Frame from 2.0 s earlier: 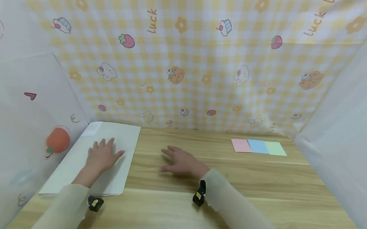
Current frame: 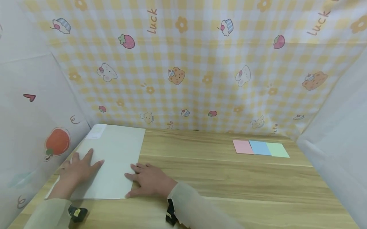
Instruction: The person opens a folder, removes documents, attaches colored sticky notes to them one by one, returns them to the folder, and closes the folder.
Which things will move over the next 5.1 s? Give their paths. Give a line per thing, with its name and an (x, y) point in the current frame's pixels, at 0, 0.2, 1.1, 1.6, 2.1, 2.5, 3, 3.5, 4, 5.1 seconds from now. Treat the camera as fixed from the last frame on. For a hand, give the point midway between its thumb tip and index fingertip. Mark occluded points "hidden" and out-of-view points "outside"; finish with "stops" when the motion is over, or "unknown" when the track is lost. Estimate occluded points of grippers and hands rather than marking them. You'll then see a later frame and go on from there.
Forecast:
pale cream folder with metal clip: (103, 160) (105, 160) (120, 163) (129, 164) (140, 165) (150, 166) (168, 167) (184, 168) (196, 165) (199, 164)
left hand: (92, 155) (93, 155) (106, 159) (115, 160) (127, 162) (137, 162) (156, 164) (172, 165) (185, 163) (206, 189)
right hand: (121, 186) (123, 187) (137, 191) (147, 192) (160, 194) (171, 195) (191, 198) (208, 196) (218, 191) (228, 174)

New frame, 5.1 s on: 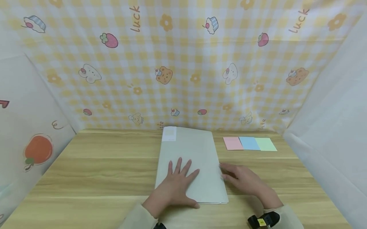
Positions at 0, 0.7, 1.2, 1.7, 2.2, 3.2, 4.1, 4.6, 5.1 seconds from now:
pale cream folder with metal clip: (190, 164) (190, 164) (191, 162) (191, 163) (191, 161) (185, 157) (157, 157) (153, 158) (151, 161)
left hand: (198, 188) (198, 189) (198, 186) (197, 186) (196, 180) (179, 184) (129, 159) (121, 167) (115, 173)
right hand: (219, 172) (221, 171) (222, 169) (219, 178) (219, 181) (217, 178) unknown

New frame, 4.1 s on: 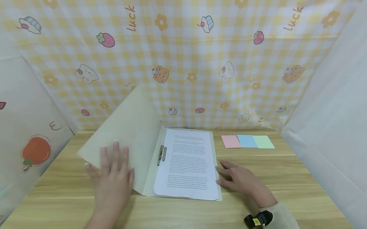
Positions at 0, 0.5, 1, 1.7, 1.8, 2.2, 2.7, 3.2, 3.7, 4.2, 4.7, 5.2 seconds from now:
pale cream folder with metal clip: (155, 156) (151, 157) (149, 160) stops
left hand: (126, 158) (118, 166) (113, 173) (114, 179) (114, 178) (119, 178) (138, 176) (155, 176) (159, 177) (160, 177) (161, 178) (157, 169)

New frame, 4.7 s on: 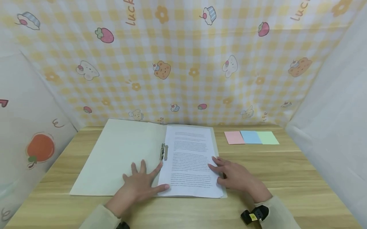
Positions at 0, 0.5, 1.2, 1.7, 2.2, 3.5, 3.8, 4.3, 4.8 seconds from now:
left hand: (163, 175) (159, 166) (162, 167) (161, 165) (161, 164) (157, 144) (160, 138) (162, 140) (160, 142)

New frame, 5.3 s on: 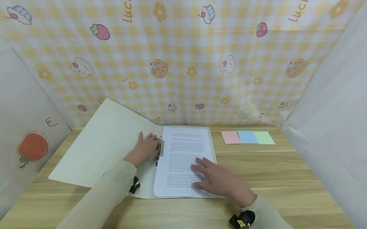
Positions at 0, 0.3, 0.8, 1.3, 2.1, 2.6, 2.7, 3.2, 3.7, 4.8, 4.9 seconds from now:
pale cream folder with metal clip: (147, 156) (148, 156) (148, 156) (145, 158) (122, 159) (121, 160) (120, 160) (100, 159) (88, 157) (80, 155) (80, 155)
stack of printed white documents: (186, 160) (187, 160) (188, 160) (194, 161) (196, 162) (195, 162) (195, 162) (196, 162) hidden hidden hidden
left hand: (156, 145) (153, 149) (149, 169) (147, 173) (130, 175) (136, 173) (135, 174) (115, 173) (100, 173) (88, 172) (88, 172)
right hand: (190, 177) (182, 181) (184, 181) (191, 181) (193, 182) unknown

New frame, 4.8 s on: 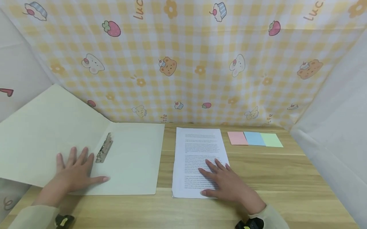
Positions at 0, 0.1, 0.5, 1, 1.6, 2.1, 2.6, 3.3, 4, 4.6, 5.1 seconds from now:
left hand: (95, 166) (96, 166) (102, 163) (137, 161) (178, 161) (177, 166) stops

